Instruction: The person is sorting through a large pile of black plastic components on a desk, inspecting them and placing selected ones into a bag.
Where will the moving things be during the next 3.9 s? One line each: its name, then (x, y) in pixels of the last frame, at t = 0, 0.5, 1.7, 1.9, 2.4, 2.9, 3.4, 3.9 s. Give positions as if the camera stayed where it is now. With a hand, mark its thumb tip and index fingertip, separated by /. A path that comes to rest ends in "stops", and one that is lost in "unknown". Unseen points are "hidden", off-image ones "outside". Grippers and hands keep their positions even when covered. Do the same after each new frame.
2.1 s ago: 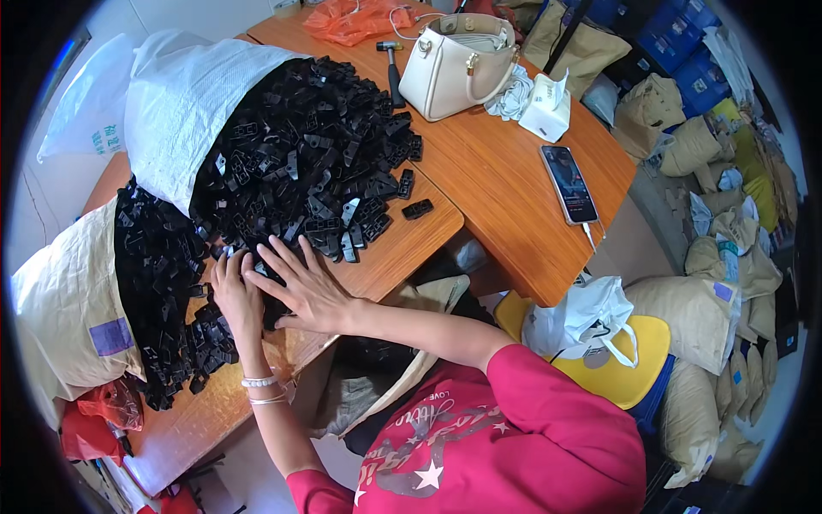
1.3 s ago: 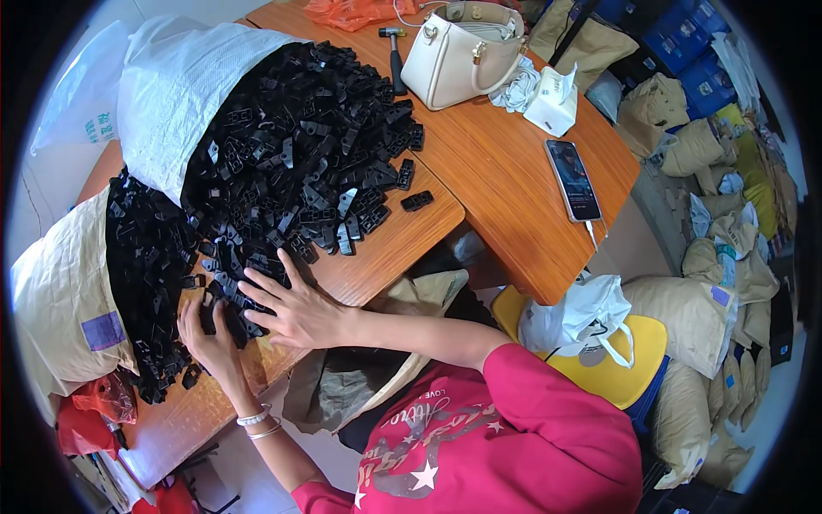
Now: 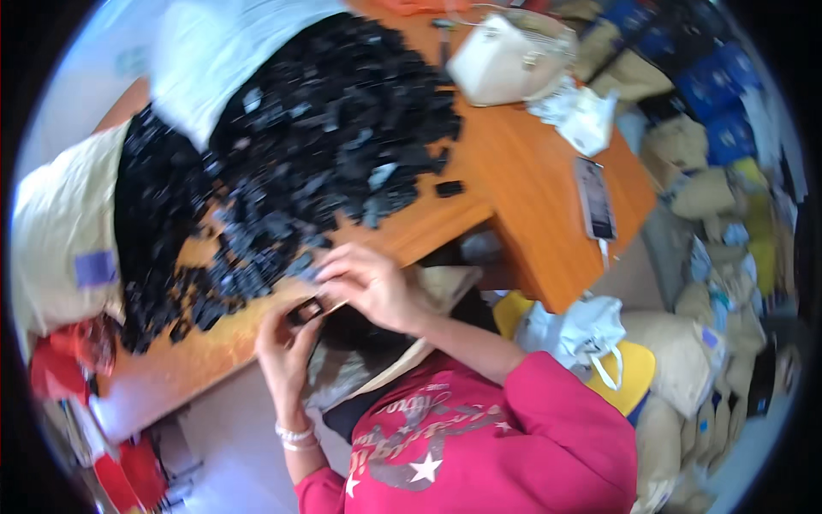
black plastic buckle insert: (312, 274) (312, 316) hidden hidden hidden hidden hidden hidden
black plastic buckle frame: hidden hidden (252, 283) (286, 307) (287, 324) (295, 327) (314, 331) hidden
black plastic buckle insert: hidden hidden (319, 267) (329, 280) (304, 319) (309, 322) (337, 321) hidden
left hand: (316, 320)/(301, 306) (301, 323)/(300, 309) (251, 297)/(239, 284) (279, 310)/(281, 294) (299, 329)/(296, 309) (304, 334)/(303, 317) (323, 339)/(307, 320) (262, 279)/(250, 275)
right hand: (330, 283)/(323, 276) (320, 323)/(310, 317) (325, 278)/(323, 262) (335, 295)/(336, 276) (309, 330)/(308, 316) (316, 332)/(311, 322) (329, 331)/(315, 317) (298, 290)/(295, 270)

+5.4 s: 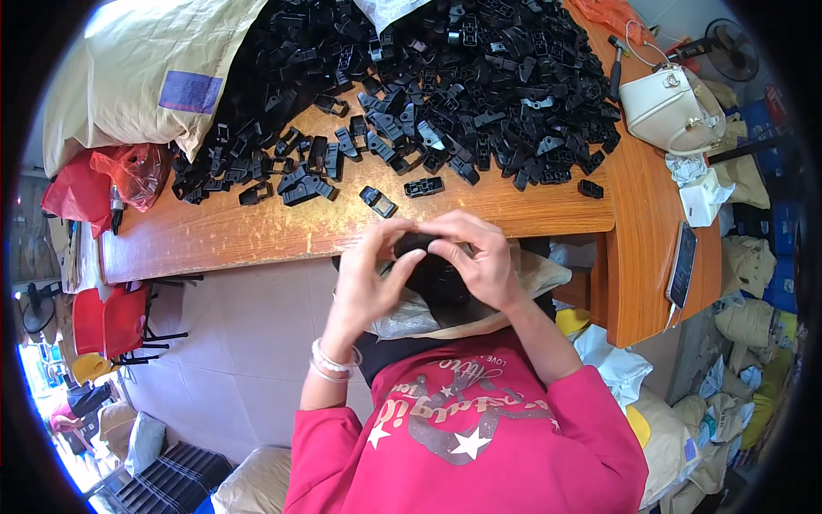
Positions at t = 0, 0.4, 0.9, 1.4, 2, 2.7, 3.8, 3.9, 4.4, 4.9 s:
black plastic buckle frame: (378, 202) (384, 202) (398, 224) (406, 228) hidden hidden hidden hidden hidden hidden
black plastic buckle insert: (424, 188) (421, 185) (417, 221) (424, 226) hidden hidden hidden hidden hidden hidden
black plastic buckle frame: hidden hidden hidden hidden hidden (376, 203) (412, 233) (414, 233) hidden hidden
black plastic buckle insert: hidden hidden (463, 171) (463, 171) (463, 171) (460, 180) (430, 227) (431, 227) hidden hidden
black plastic buckle frame: hidden hidden hidden hidden hidden (288, 211) (288, 211) (288, 211) (298, 201) (401, 221)
black plastic buckle insert: hidden hidden hidden hidden hidden hidden (431, 161) (431, 161) (431, 163) (418, 210)
left hand: (414, 249)/(409, 222) (380, 217)/(379, 190) (407, 239)/(403, 215) (413, 240)/(417, 224) (380, 231)/(374, 211) (384, 206)/(377, 190) (420, 246)/(421, 211) (419, 247)/(413, 213) (310, 211)/(300, 219) (413, 234)/(402, 213)
right hand: (435, 244)/(427, 223) (413, 200)/(414, 178) (428, 235)/(428, 217) (440, 239)/(437, 224) (432, 255)/(426, 238) (454, 187)/(471, 174) (432, 240)/(429, 215) (433, 241)/(428, 219) (449, 168)/(432, 153) (434, 217)/(430, 197)

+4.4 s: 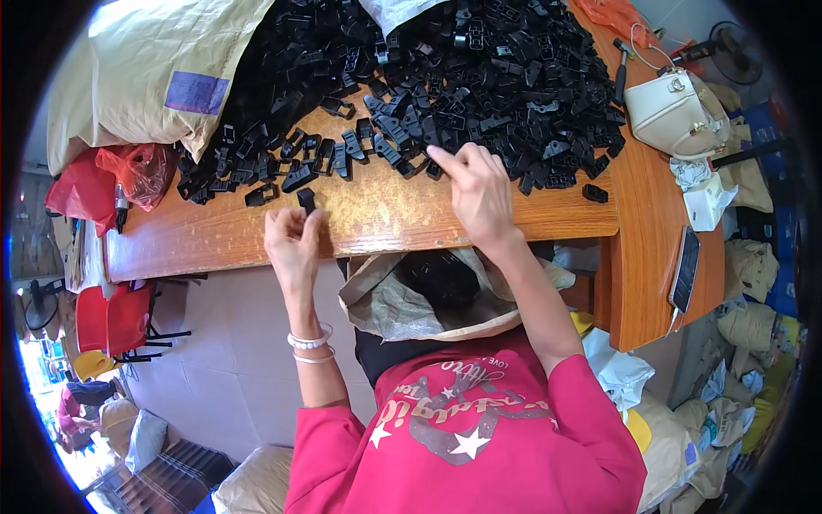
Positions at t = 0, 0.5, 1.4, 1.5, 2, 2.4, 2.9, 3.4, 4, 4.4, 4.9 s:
black plastic buckle frame: (306, 202) (407, 223) hidden hidden hidden hidden hidden hidden hidden hidden hidden
black plastic buckle insert: (438, 166) (425, 213) hidden hidden hidden hidden hidden hidden hidden hidden hidden
black plastic buckle frame: (412, 163) (412, 163) (414, 164) (419, 171) (419, 213) (419, 216) hidden hidden hidden hidden hidden
black plastic buckle insert: hidden (453, 161) (452, 156) (456, 160) (432, 206) (432, 215) hidden hidden hidden hidden hidden
black plastic buckle frame: hidden hidden hidden hidden (386, 151) (386, 151) (386, 151) (389, 159) (381, 177) (403, 198) (397, 220)
black plastic buckle insert: hidden hidden hidden hidden (424, 156) (424, 156) (424, 156) (438, 184) (440, 183) (425, 199) (409, 220)
left hand: (317, 212)/(307, 219) (419, 236)/(409, 215) (411, 182)/(402, 175) (410, 187)/(405, 182) (424, 228)/(422, 206) (427, 224)/(430, 204) (394, 203)/(395, 194) (394, 162)/(373, 177) (372, 174)/(360, 166) (396, 210)/(390, 187) (382, 228)/(379, 204)
right hand: (456, 171)/(439, 156) (441, 219)/(437, 200) (461, 176)/(460, 165) (460, 169)/(454, 151) (451, 212)/(443, 195) (450, 223)/(441, 212) (441, 232)/(429, 220) (440, 190)/(442, 172) (434, 195)/(442, 174) (416, 200)/(417, 185) (403, 228)/(405, 209)

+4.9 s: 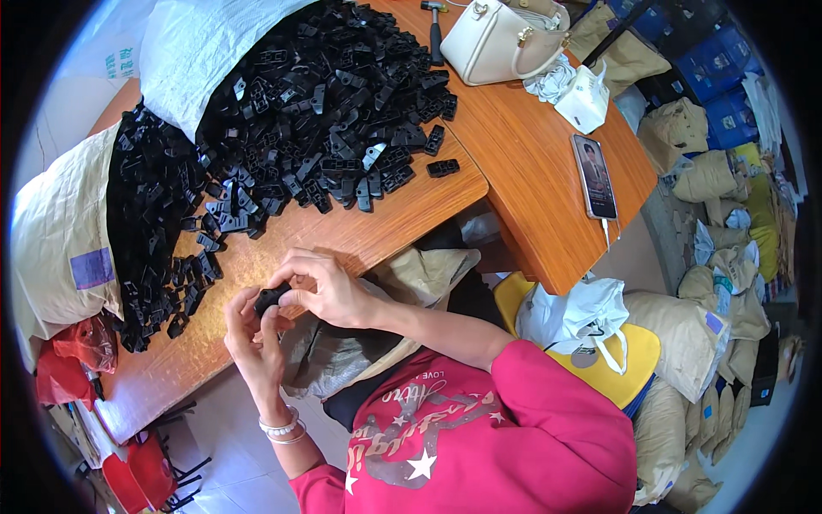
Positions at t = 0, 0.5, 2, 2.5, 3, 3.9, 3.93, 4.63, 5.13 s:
black plastic buckle frame: hidden hidden (296, 304) (302, 304) (312, 292) hidden hidden hidden hidden
black plastic buckle insert: hidden hidden (297, 229) (298, 231) (328, 280) hidden hidden hidden hidden
black plastic buckle frame: hidden hidden (255, 295) (255, 295) (255, 295) (259, 295) (260, 292) (293, 294) (294, 301)
black plastic buckle insert: hidden hidden (284, 258) (284, 258) (284, 258) (284, 259) (286, 259) (290, 283) (301, 292)
left hand: (269, 310)/(256, 291) (224, 251)/(191, 230) (305, 314)/(295, 293) (316, 310)/(304, 289) (325, 300)/(312, 276) (264, 318)/(262, 294) (266, 317)/(265, 292) (304, 306)/(287, 282) (308, 306)/(296, 286)
right hand: (283, 302)/(276, 285) (308, 233)/(284, 217) (315, 251)/(307, 240) (313, 235)/(300, 219) (332, 281)/(324, 268) (304, 266)/(304, 258) (299, 264)/(303, 255) (317, 277)/(306, 264) (313, 293)/(297, 275)

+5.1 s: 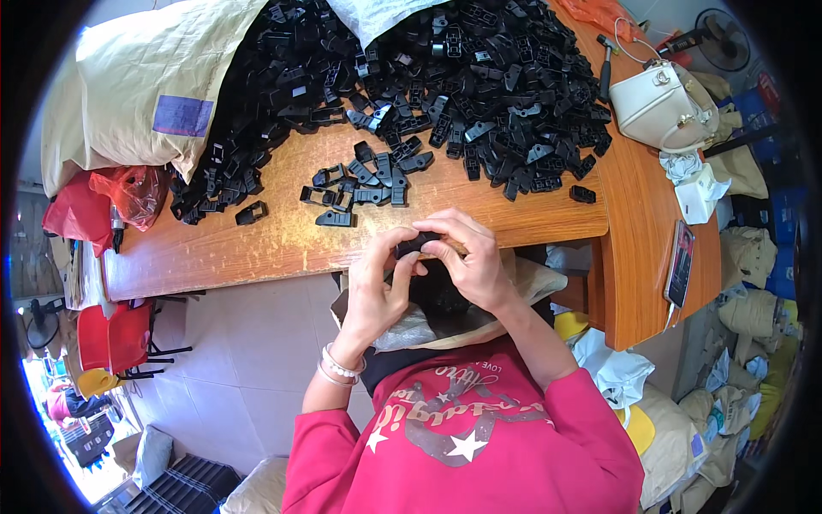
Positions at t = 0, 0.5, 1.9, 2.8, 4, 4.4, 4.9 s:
black plastic buckle frame: (371, 195) (378, 198) (414, 242) hidden hidden hidden hidden
black plastic buckle insert: (416, 162) (415, 168) (431, 235) hidden hidden hidden hidden
black plastic buckle frame: hidden hidden (385, 165) (388, 216) hidden hidden hidden
black plastic buckle insert: hidden hidden (409, 151) (422, 195) hidden hidden hidden
black plastic buckle frame: (335, 218) (335, 218) (335, 218) (335, 218) (376, 222) (387, 225) (394, 231)
black plastic buckle insert: hidden hidden hidden hidden (456, 170) (440, 189) (415, 223)
left hand: (412, 258)/(412, 233) (372, 213)/(369, 197) (420, 257)/(424, 225) (414, 224)/(401, 199) (363, 225)/(364, 214) (393, 236)/(381, 215) (411, 239)/(401, 211)
right hand: (425, 248)/(419, 224) (416, 172)/(414, 159) (430, 250)/(424, 222) (434, 207)/(436, 189) (456, 183)/(459, 162) (460, 191)/(447, 173) (426, 233)/(417, 204)

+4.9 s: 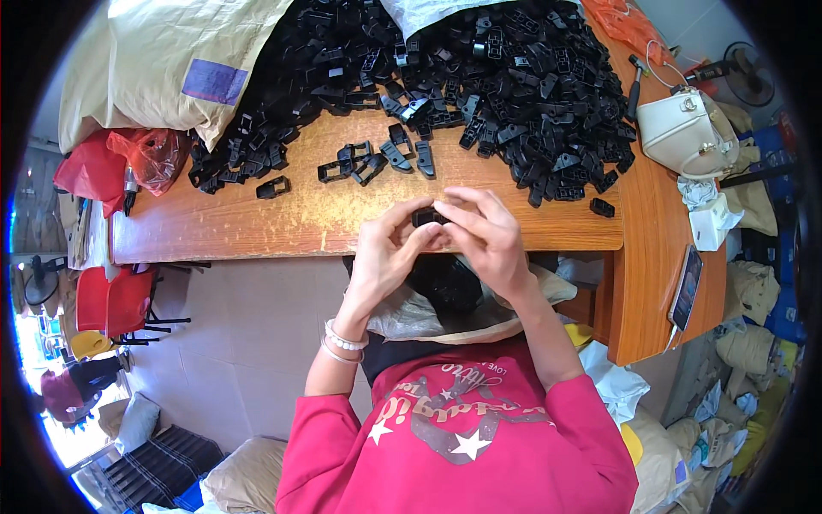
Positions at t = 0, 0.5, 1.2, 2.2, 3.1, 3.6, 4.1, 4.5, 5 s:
black plastic buckle frame: (334, 171) (334, 168) (412, 213) hidden hidden hidden hidden hidden hidden
black plastic buckle frame: (369, 168) (369, 168) (369, 168) (369, 167) (448, 229) (451, 243) hidden hidden hidden
black plastic buckle insert: hidden hidden hidden (537, 195) (463, 232) (470, 238) hidden hidden hidden
black plastic buckle frame: (396, 157) (396, 157) (396, 157) (396, 157) (396, 157) (396, 157) (392, 151) (394, 181) (460, 240)
black plastic buckle insert: hidden hidden hidden hidden (544, 192) (544, 192) (545, 194) (533, 204) (479, 241)
left hand: (432, 230)/(425, 202) (364, 192)/(355, 179) (428, 220)/(422, 196) (371, 176)/(358, 168) (454, 245)/(456, 221) (453, 257)/(462, 226) (406, 155)/(378, 170) (410, 202)/(398, 180) (469, 252)/(466, 232)
right hand: (450, 226)/(444, 196) (476, 232)/(470, 222) (495, 198)/(503, 177) (547, 202)/(540, 185) (476, 243)/(478, 228) (468, 249)/(474, 218) (549, 208)/(544, 195) (524, 208)/(532, 197) (481, 256)/(492, 244)

